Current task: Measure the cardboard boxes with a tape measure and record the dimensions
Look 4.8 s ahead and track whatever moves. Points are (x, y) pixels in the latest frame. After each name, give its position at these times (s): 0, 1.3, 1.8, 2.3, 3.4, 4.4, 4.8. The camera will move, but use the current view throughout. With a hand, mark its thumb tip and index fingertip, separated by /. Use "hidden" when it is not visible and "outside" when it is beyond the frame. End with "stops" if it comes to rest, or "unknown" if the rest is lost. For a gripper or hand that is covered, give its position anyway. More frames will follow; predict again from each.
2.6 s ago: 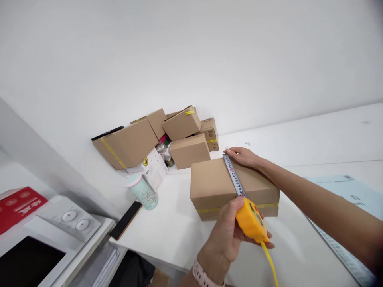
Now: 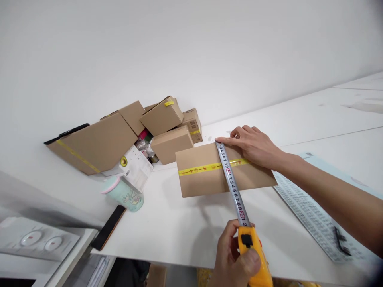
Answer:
yellow tape measure: (254, 255) hidden outside hidden (231, 219) stops
cardboard box with yellow tape stripe: (224, 168) (213, 172) stops
black and clear pen: (341, 241) (341, 241) (341, 241) (341, 241) outside (374, 208) (370, 209)
right hand: (238, 141)/(216, 141) (294, 186)/(271, 175) outside (328, 261)/(313, 248) (358, 199)/(338, 199) (313, 206)/(330, 220) (313, 207)/(331, 221)

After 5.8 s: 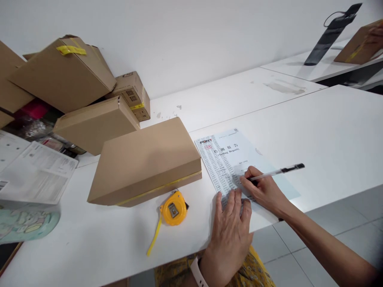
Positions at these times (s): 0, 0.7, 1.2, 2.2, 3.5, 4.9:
yellow tape measure: (174, 209) (174, 209) (174, 209) (174, 209) (174, 209) (184, 222)
black and clear pen: (274, 172) (272, 172) (272, 173) (273, 172) (274, 169) (233, 218)
left hand: (255, 229)/(247, 199) (256, 230)/(247, 200) (255, 229)/(247, 200) (255, 228)/(247, 200) (254, 229)/(246, 200) (185, 226)/(173, 203)
right hand: (239, 177)/(250, 185) (239, 178)/(250, 185) (240, 177)/(249, 185) (241, 176)/(250, 184) (241, 176)/(251, 182) (232, 187)/(223, 187)

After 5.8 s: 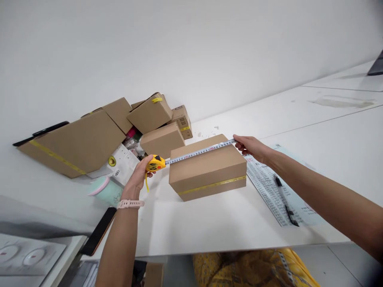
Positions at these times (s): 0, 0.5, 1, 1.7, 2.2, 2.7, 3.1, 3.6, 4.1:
yellow tape measure: (156, 164) (160, 164) (160, 164) (213, 199) (230, 199) (230, 201) (227, 203) (192, 213) (167, 203)
cardboard box with yellow tape stripe: (208, 167) (208, 167) (208, 167) (208, 167) (208, 167) (208, 167) (208, 167) (208, 167) (216, 169)
left hand: (154, 155)/(156, 157) (160, 158)/(161, 158) (161, 157)/(162, 158) (205, 188)/(218, 190) (217, 182)/(231, 186) (220, 182)/(232, 188) (218, 184)/(230, 187) (194, 207)/(185, 191) (165, 197)/(166, 187)
right hand: (230, 136)/(237, 145) (224, 142)/(228, 152) (224, 142)/(228, 152) (198, 134)/(208, 139) (199, 141)/(207, 141) (199, 141)/(207, 141) (199, 141)/(208, 140) (222, 118)/(221, 126) (236, 149)/(234, 146)

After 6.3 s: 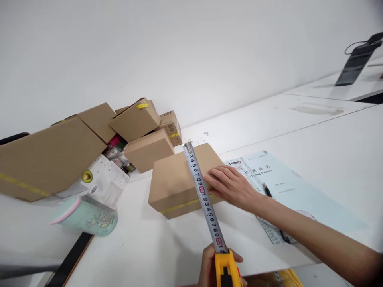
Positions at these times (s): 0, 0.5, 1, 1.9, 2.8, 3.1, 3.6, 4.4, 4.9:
yellow tape measure: hidden outside (255, 283) (210, 217) (206, 221) stops
black and clear pen: (275, 210) (275, 210) (275, 210) (359, 211) (323, 192) (330, 201) (323, 200) stops
right hand: (211, 186)/(200, 181) (316, 191)/(300, 184) (268, 242)/(261, 240) (309, 190)/(316, 203) (280, 193)/(292, 206) (281, 197)/(287, 204) (279, 199)/(293, 210) stops

